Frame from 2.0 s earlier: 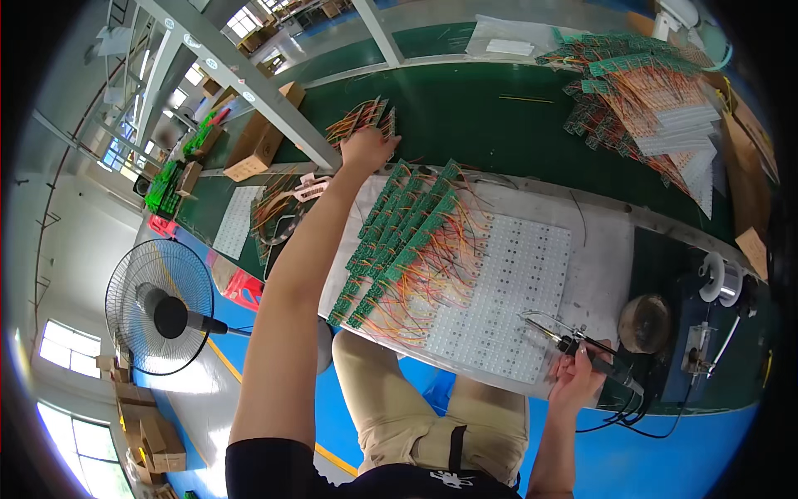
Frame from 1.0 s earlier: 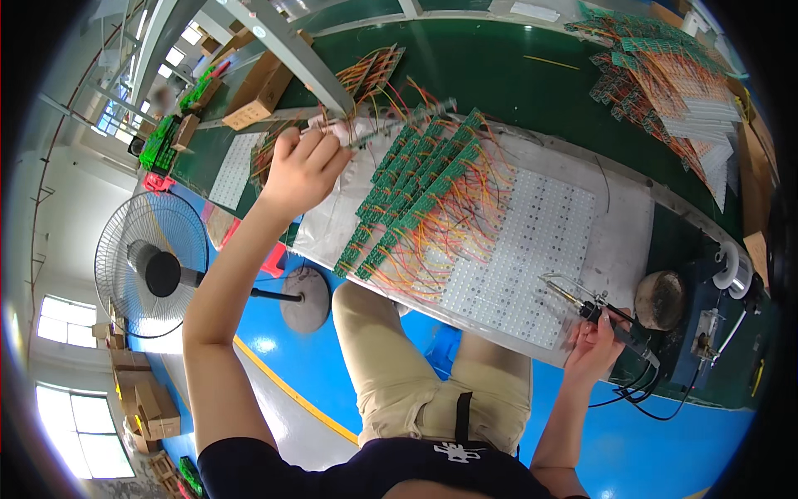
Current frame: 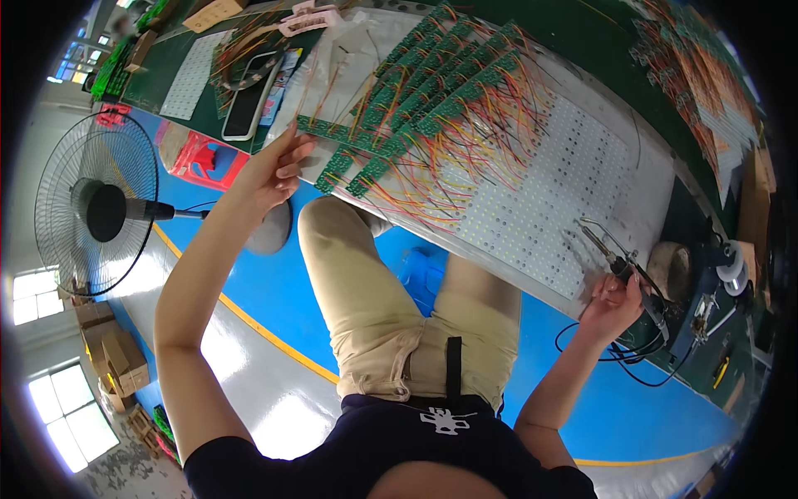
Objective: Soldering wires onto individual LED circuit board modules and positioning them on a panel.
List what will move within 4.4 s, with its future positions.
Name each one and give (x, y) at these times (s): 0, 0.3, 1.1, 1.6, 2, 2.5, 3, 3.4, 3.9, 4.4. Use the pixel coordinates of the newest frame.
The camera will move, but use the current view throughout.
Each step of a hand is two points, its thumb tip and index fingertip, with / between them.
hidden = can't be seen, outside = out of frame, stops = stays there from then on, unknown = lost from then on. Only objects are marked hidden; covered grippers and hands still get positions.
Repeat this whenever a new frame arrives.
soldering iron with solder feed tube: (626, 272) (623, 275) (624, 275) (622, 278) (621, 280) (621, 283) (622, 282) (623, 280) (629, 282) (608, 260)
green circuit board strip with wires: (349, 137) (342, 135) (380, 140) (397, 156) (367, 197) (402, 153) (435, 116) (406, 134) (389, 157) (402, 150)
left hand: (290, 125)/(304, 139) (293, 113)/(301, 127) (369, 69)/(374, 84) (423, 127)/(418, 119) (443, 134)/(451, 124) (460, 161)/(481, 154) (458, 182)/(472, 178) (474, 176)/(477, 170) (487, 179)/(474, 176) (470, 190)/(473, 185)
right hand: (634, 278)/(634, 275) (631, 281)/(633, 278) (632, 284)/(632, 280) (634, 286)/(631, 280) (634, 290)/(630, 280) (636, 291)/(631, 282) (636, 289)/(628, 279) (639, 290)/(632, 280) (648, 296)/(640, 275) (625, 267)/(620, 255)

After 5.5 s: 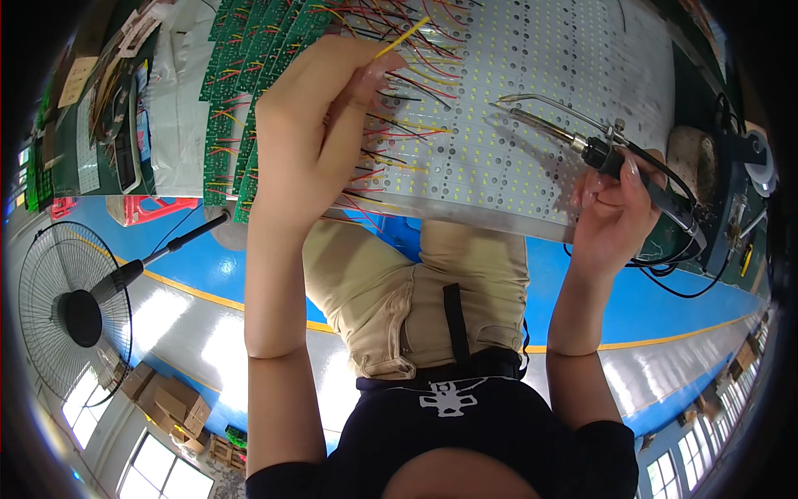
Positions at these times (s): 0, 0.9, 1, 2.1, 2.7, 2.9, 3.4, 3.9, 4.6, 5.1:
soldering iron with solder feed tube: (603, 157) (605, 157) (605, 158) (611, 160) (609, 178) (609, 192) (611, 193) stops
green circuit board strip with wires: (251, 137) (243, 144) (242, 146) (264, 128) (293, 102) (292, 102) (297, 98) (296, 101) (294, 101) hidden
left hand: (365, 75)/(387, 63) (363, 90)/(360, 78) (368, 89)/(367, 76) (390, 102)/(406, 91) (406, 124)/(400, 110) (393, 121)/(399, 110) (397, 114)/(402, 105) stops
right hand: (630, 161)/(620, 156) (630, 161)/(621, 156) (630, 161)/(621, 156) (635, 167)/(626, 156) (627, 191)/(633, 172) (633, 208)/(636, 179) (632, 198)/(641, 180) (636, 197)/(638, 184) (643, 200)/(648, 182) (644, 203)/(646, 184)

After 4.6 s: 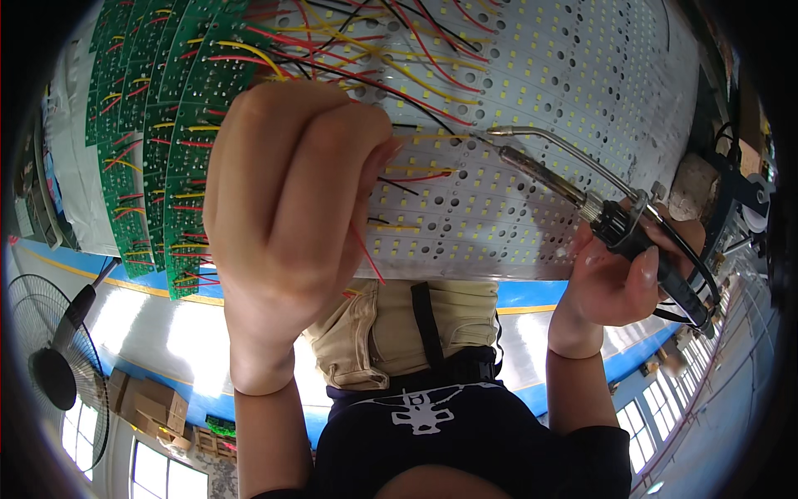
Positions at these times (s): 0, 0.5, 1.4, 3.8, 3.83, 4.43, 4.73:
soldering iron with solder feed tube: (617, 227) (617, 226) (616, 223) (607, 212) stops
right hand: (649, 248)/(654, 220) (649, 249)/(650, 219) (647, 243)/(641, 218) (623, 233)/(623, 204) (626, 232)/(629, 206) (618, 230)/(621, 207) (617, 229)/(621, 204)

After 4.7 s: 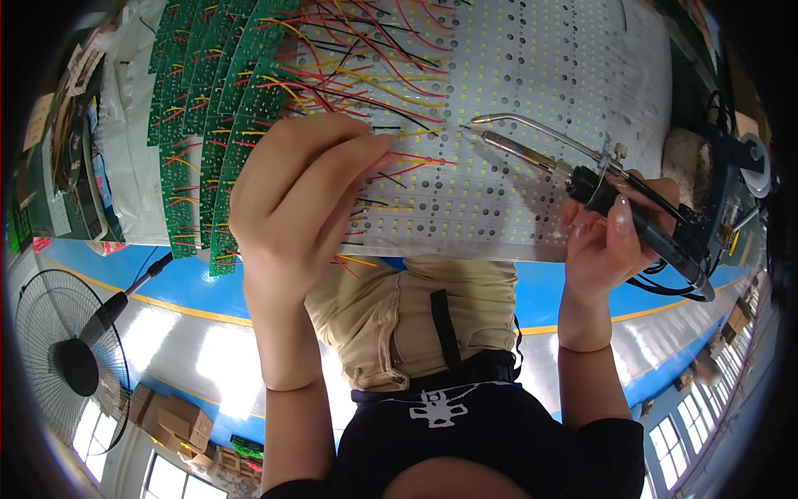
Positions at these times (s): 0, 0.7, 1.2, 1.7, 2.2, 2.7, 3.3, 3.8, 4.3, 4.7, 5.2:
green circuit board strip with wires: (241, 137) (236, 149) (236, 152) (234, 153) (234, 153) (233, 155) (232, 158) (230, 159) (237, 154) (242, 151) (244, 140)
right hand: (604, 205)/(607, 184) (605, 209)/(611, 187) (616, 207)/(621, 182) (609, 203)/(615, 181) (611, 208)/(609, 184) (613, 210)/(616, 185) (624, 209)/(629, 185) (623, 209)/(628, 186) (622, 210)/(621, 186) (616, 210)/(608, 186) (613, 210)/(612, 180)

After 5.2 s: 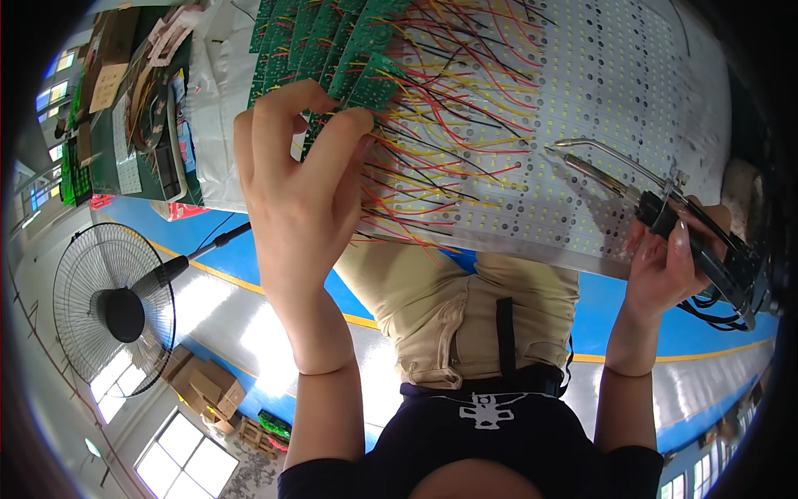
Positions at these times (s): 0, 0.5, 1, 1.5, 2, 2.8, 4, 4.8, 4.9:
green circuit board strip with wires: (350, 125) (318, 135) (325, 148) (332, 151) (333, 154) (330, 153) stops
left hand: (351, 140)/(362, 122) (449, 174)/(461, 163) (460, 171)/(467, 162) (471, 164)/(474, 158) (469, 159)/(471, 153) (466, 166)/(472, 162) (471, 168)/(472, 167) stops

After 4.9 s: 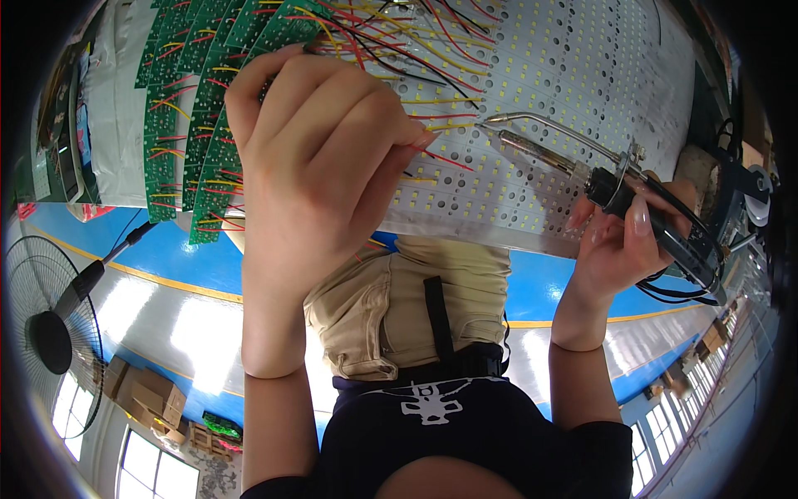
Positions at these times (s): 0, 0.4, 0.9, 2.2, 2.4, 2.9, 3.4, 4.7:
green circuit board strip with wires: (222, 130) (223, 129) hidden (233, 87) (235, 91) (233, 107) hidden (226, 114)

